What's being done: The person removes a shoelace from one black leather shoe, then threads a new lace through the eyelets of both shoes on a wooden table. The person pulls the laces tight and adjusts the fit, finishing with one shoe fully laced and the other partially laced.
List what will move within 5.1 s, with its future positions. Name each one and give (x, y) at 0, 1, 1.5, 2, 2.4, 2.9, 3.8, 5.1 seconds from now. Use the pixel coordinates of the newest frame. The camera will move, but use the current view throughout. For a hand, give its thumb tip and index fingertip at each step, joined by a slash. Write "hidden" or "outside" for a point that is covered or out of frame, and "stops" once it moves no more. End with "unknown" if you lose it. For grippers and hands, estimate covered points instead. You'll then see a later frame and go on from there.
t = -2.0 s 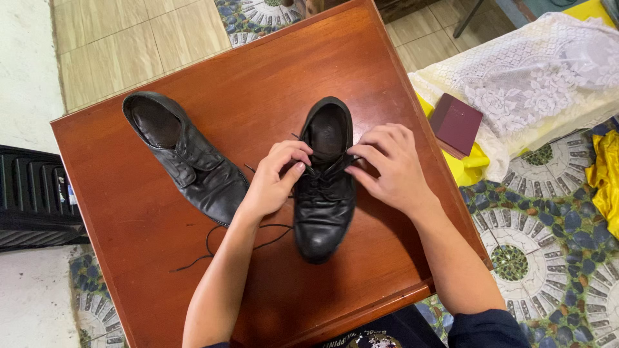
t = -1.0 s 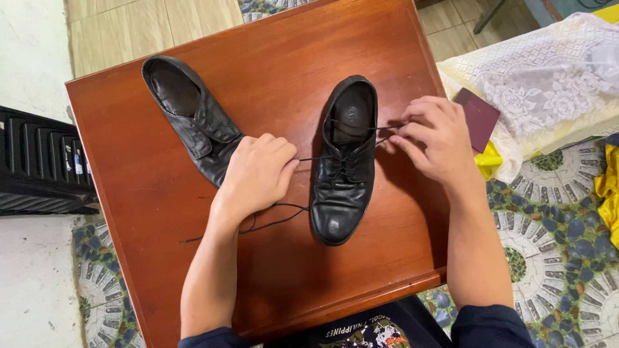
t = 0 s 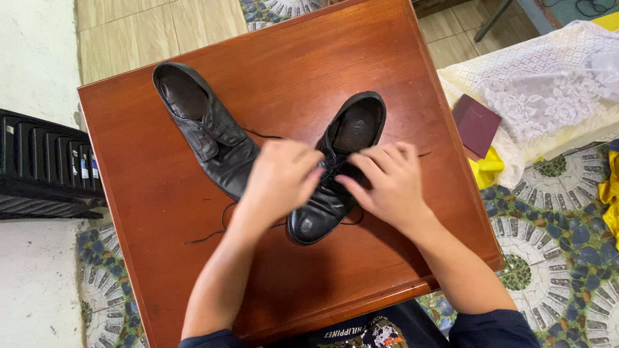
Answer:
black leather shoe: (337, 168) (345, 175) (340, 174) (335, 170) (331, 166) (336, 172) (339, 175) (309, 165)
black shoelace: (331, 169) (347, 168) (338, 171) (335, 167) (309, 156) (330, 174) (335, 175) (347, 165)
left hand: (318, 167)/(319, 154) (349, 181)/(349, 161) (321, 157)/(322, 159) (322, 179)/(298, 177) (234, 134)/(247, 164) (281, 168)/(281, 165) (331, 160)/(324, 155) (284, 154)/(287, 146)
right hand: (339, 179)/(352, 159) (359, 164)/(359, 155) (364, 159)/(366, 154) (360, 158)/(365, 152) (358, 156)/(361, 148) (355, 172)/(364, 158) (344, 184)/(349, 166) (465, 100)/(480, 88)

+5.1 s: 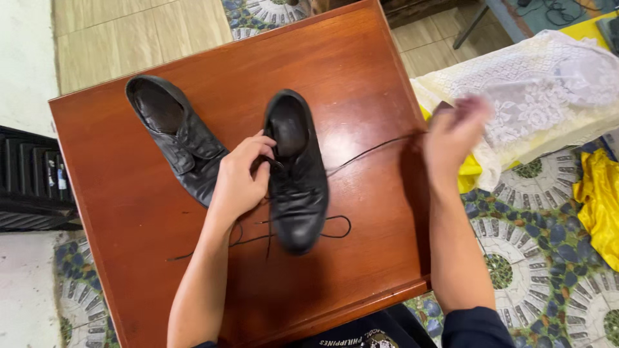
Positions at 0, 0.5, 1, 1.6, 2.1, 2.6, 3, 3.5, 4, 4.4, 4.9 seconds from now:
black leather shoe: (295, 172) (312, 168) (316, 166) (316, 169) (317, 167) (324, 162) (335, 152) (322, 158) (293, 149) (315, 159) (320, 172)
black shoelace: (334, 170) (307, 172) (313, 174) (316, 178) (325, 174) (323, 170) (358, 150) (332, 164) (328, 156) (342, 162) (325, 175)
left hand: (269, 161)/(271, 153) (293, 162)/(291, 152) (299, 163)/(292, 156) (296, 161)/(289, 152) (296, 155)/(288, 149) (311, 159)/(301, 151) (313, 158)/(302, 154) (303, 158)/(299, 152) (286, 159)/(281, 142) (312, 172)/(309, 167) (317, 190)/(304, 180)
right hand: (448, 103)/(462, 92) (315, 188)/(309, 171) (321, 180)/(324, 172) (335, 185)/(338, 177) (356, 185)/(357, 181) (327, 186)/(340, 174) (413, 119)/(419, 121) (350, 166)/(354, 160) (336, 177)/(340, 152) (320, 183)/(318, 151) (321, 185)/(328, 158)

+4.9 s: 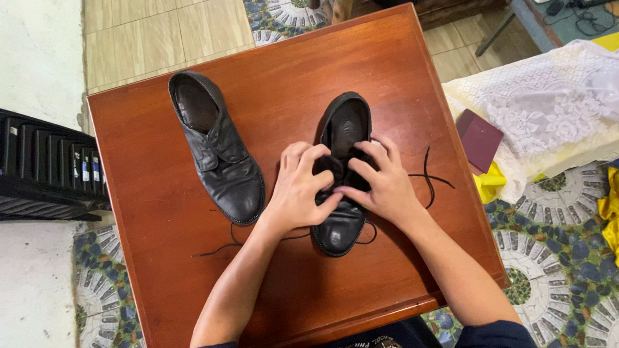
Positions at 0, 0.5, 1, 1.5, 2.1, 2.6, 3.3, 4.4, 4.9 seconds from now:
black leather shoe: (341, 176) (343, 175) (341, 169) (342, 167) (342, 169) (346, 170) (342, 171) (345, 175) (349, 161)
black shoelace: (346, 179) (341, 177) (339, 176) (341, 175) (345, 176) (322, 174) (339, 177) (342, 177) (353, 174)
left hand: (337, 193)/(325, 183) (320, 167)/(319, 161) (331, 173)/(328, 165) (333, 178)/(335, 168) (339, 176)/(338, 165) (299, 164)/(300, 130) (328, 171)/(339, 156) (331, 173)/(336, 163) (326, 174)/(336, 163)
right hand: (341, 189)/(350, 162) (341, 188)/(357, 162) (338, 184)/(353, 155) (340, 184)/(354, 155) (341, 184)/(355, 161) (345, 193)/(362, 153) (346, 190)/(354, 181) (350, 192)/(360, 182) (370, 171)/(372, 151)

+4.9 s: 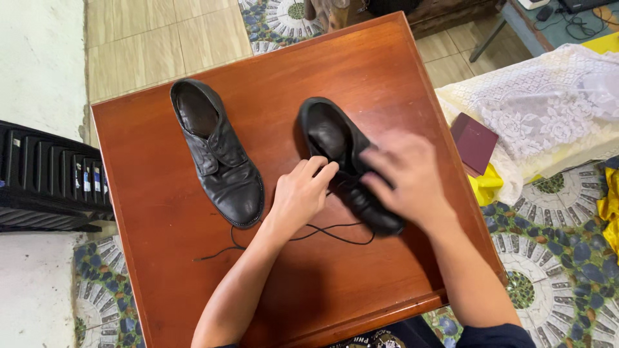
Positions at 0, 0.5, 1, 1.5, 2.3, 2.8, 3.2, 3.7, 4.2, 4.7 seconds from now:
black leather shoe: (348, 166) (339, 181) (338, 182) (340, 184) (346, 181) (349, 181) (342, 182) (346, 183) (353, 177) (347, 169)
black shoelace: (352, 179) (339, 187) (338, 191) (341, 191) (345, 187) (352, 189) (389, 210) (378, 184) (364, 188) (353, 186)
left hand: (325, 180)/(335, 168) (328, 177)/(333, 166) (329, 178)/(333, 166) (328, 178)/(333, 167) (333, 177)/(337, 166) (331, 185)/(334, 173) (323, 181)/(328, 171) (349, 199)/(355, 177) (345, 197)/(355, 183) (336, 184)/(351, 171)
right hand: (369, 175)/(370, 155) (354, 185)/(351, 174) (346, 191)/(348, 183) (353, 189)/(358, 183) (352, 196)/(352, 178) (367, 184)/(374, 182) (394, 161)/(408, 144) (354, 197)/(356, 175) (354, 190)/(353, 158) (363, 186)/(371, 173)

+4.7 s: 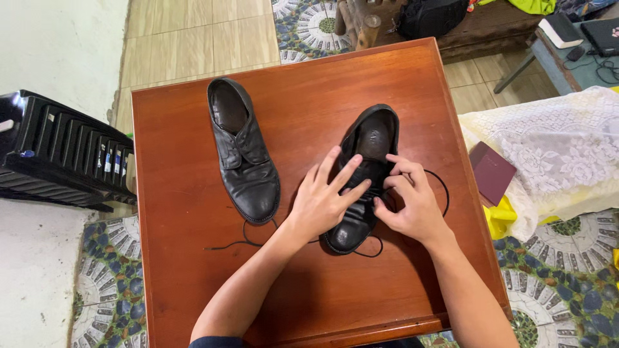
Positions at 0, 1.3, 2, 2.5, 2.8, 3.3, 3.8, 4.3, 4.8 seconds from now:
black leather shoe: (362, 180) (358, 177) (358, 179) (363, 180) (365, 182) (361, 184) (324, 189) stops
black shoelace: (366, 196) (350, 195) (354, 196) (284, 178) (295, 183) (293, 177) (424, 171) (428, 195) (395, 212)
left hand: (349, 193)/(365, 182) (332, 196)/(322, 167) (345, 193)/(341, 193) (242, 139)/(255, 137) (282, 159)/(271, 155) (343, 197)/(360, 176) (299, 175)/(305, 170) (305, 182)/(320, 171) (363, 236)/(368, 215)
right hand: (375, 199)/(385, 186) (375, 193)/(374, 185) (363, 197)/(365, 188) (381, 188)/(379, 174) (384, 189)/(384, 175) (353, 209)/(360, 201) (494, 163)/(485, 161) (381, 206)/(381, 204) (368, 221)/(384, 223)

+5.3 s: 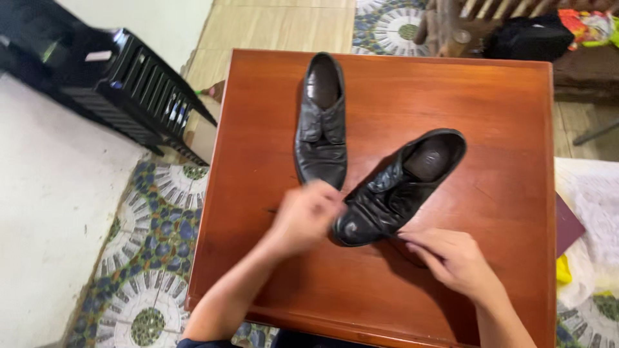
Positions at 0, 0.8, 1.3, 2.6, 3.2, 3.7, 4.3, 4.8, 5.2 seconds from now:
black leather shoe: (399, 189) (399, 189) (406, 190) (452, 180) stops
black leather shoe: (321, 124) (321, 124) (321, 124) (326, 151) (322, 151) (349, 179) stops
black shoelace: (372, 220) (257, 175) (237, 194) (243, 207) (241, 200) (229, 206) (232, 203) (235, 203) (238, 203)
left hand: (336, 203)/(335, 205) (385, 255)/(394, 236) (290, 160)/(289, 154) (330, 183)/(333, 178) (318, 183)/(321, 166) (336, 176)/(340, 173) (327, 187)/(328, 185) (333, 188)/(331, 187) (337, 191)/(333, 192)
right hand: (414, 246)/(406, 235) (386, 249)/(398, 247) (339, 256)/(334, 233) (344, 186)/(337, 166) (332, 187)/(332, 168) (352, 212)/(356, 192) (350, 217)/(351, 192) stops

